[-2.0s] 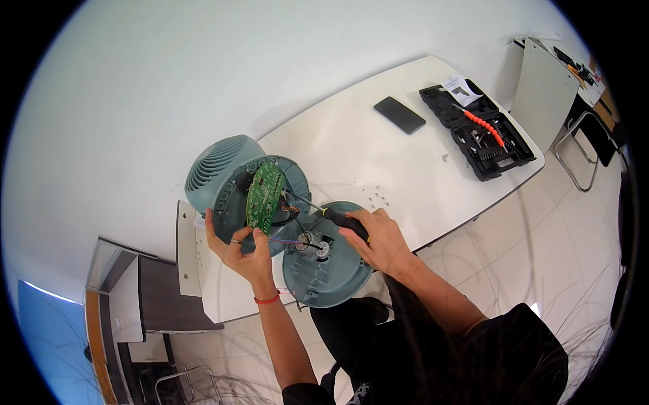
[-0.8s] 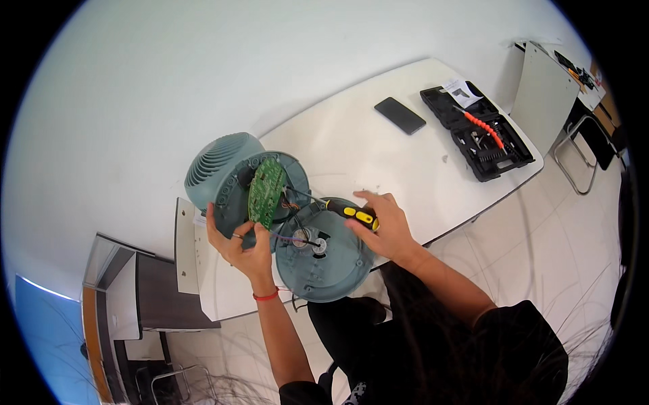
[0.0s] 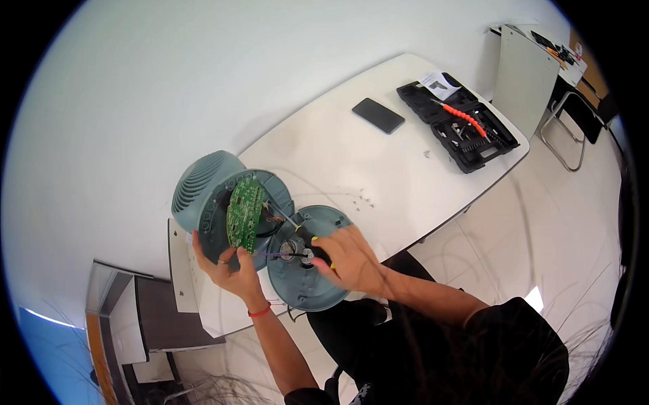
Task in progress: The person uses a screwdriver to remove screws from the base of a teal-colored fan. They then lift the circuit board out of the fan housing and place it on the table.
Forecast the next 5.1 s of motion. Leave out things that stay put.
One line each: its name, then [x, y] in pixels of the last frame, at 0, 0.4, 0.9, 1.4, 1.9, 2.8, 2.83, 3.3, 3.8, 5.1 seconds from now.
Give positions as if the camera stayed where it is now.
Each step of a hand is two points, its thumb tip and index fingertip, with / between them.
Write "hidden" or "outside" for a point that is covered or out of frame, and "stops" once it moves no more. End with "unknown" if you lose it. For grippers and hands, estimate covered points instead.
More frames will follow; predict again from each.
green and yellow circuit board: [245, 215] [238, 222] [235, 225] [234, 227] [237, 224] [242, 219] stops
left hand: [238, 250]/[240, 252] [232, 256]/[239, 258] [225, 255]/[233, 263] [224, 257]/[231, 266] [227, 255]/[232, 263] [232, 249]/[236, 258] [232, 248]/[236, 257] [234, 250]/[236, 258] [234, 248]/[236, 254] [240, 244]/[238, 246]
right hand: [315, 261]/[317, 241] [321, 260]/[323, 240] [320, 261]/[320, 244] [318, 264]/[317, 247] [324, 256]/[323, 236] [333, 248]/[334, 224] [335, 248]/[334, 225] [331, 248]/[331, 225] [330, 247]/[336, 221] [329, 238]/[337, 219]

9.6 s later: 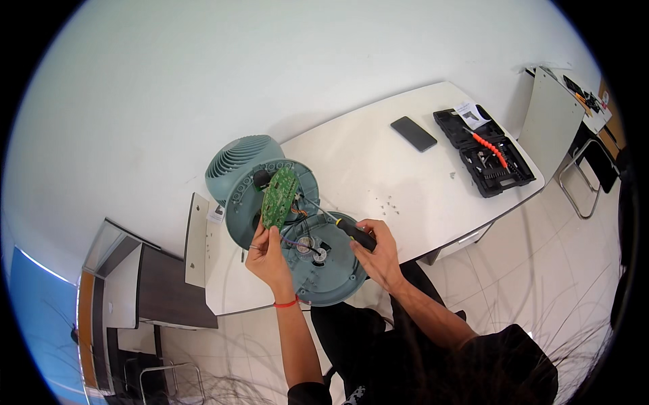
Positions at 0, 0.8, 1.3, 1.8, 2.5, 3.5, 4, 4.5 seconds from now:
black and yellow screwdriver: [342, 224] [342, 224] [340, 223] [340, 222] [340, 221] [373, 218] [324, 195] [316, 192]
left hand: [273, 227]/[269, 226] [271, 231]/[268, 229] [267, 232]/[266, 232] [264, 233]/[263, 231] [263, 232]/[263, 233] [262, 236]/[260, 237] stops
right hand: [356, 238]/[361, 224] [358, 232]/[359, 225] [356, 231]/[358, 225] [354, 232]/[361, 223] [356, 230]/[360, 224] [346, 223]/[341, 222] [308, 200]/[308, 207] [301, 198]/[304, 209]

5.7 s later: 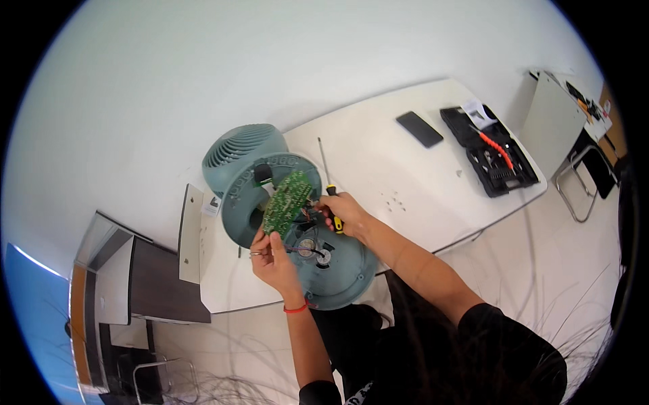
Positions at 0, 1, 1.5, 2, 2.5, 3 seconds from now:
black and yellow screwdriver: [332, 190] [413, 183] [430, 196] [320, 170] [331, 161] [339, 169]
green and yellow circuit board: [287, 204] [305, 194] [325, 197] [319, 191] stops
left hand: [273, 233]/[272, 236] [314, 245]/[298, 223] [334, 271]/[317, 241] [341, 271]/[325, 240] stops
right hand: [317, 202]/[320, 208] [402, 196]/[408, 198] [419, 201]/[425, 201] [304, 181]/[319, 152] [322, 174]/[323, 156] [324, 177]/[324, 164]

